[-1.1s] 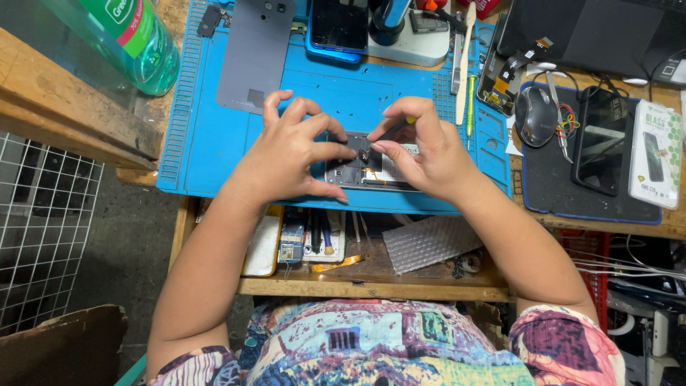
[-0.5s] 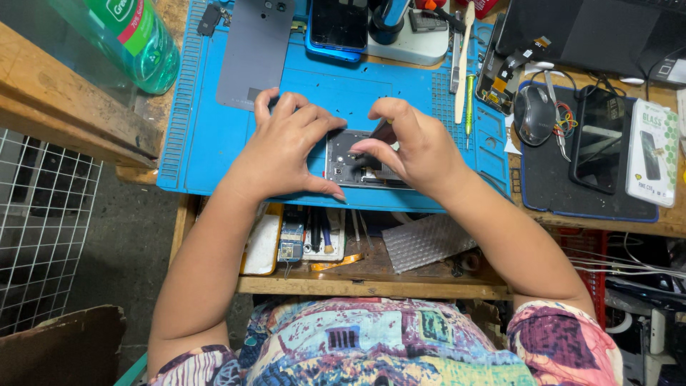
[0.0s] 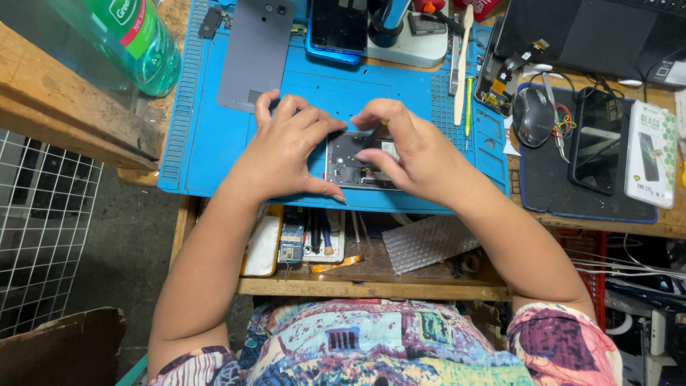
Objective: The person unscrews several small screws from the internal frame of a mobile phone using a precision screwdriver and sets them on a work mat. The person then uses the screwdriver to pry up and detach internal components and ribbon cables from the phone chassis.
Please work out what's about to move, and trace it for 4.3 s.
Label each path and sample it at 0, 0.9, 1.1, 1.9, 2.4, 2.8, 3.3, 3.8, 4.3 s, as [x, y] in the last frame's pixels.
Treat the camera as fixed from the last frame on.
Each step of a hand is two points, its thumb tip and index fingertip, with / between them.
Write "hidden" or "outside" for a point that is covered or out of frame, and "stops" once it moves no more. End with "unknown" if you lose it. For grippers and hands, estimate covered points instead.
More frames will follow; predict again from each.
black precision screwdriver with yellow cap: [373, 139] [381, 128] [428, 75] [424, 69] [429, 81] [416, 133] [409, 140] [410, 140] [423, 121]
small metal phone bracket: hidden [363, 154] [387, 101] [392, 96] [386, 107] [372, 157] [363, 163] [364, 163] [362, 141]
left hand: [342, 204]/[341, 126] [341, 204]/[342, 125] [341, 205]/[342, 123] [342, 200]/[330, 94] [336, 137]/[316, 84] [341, 208]/[350, 124] [342, 205]/[350, 120] [343, 206]/[350, 125] [359, 164]/[358, 133]
right hand: [361, 159]/[369, 116] [370, 143]/[378, 108] [405, 91]/[434, 55] [406, 80]/[431, 50] [408, 94]/[441, 62] [400, 143]/[432, 115] [400, 150]/[427, 121] [400, 151]/[428, 121] [404, 133]/[440, 104]

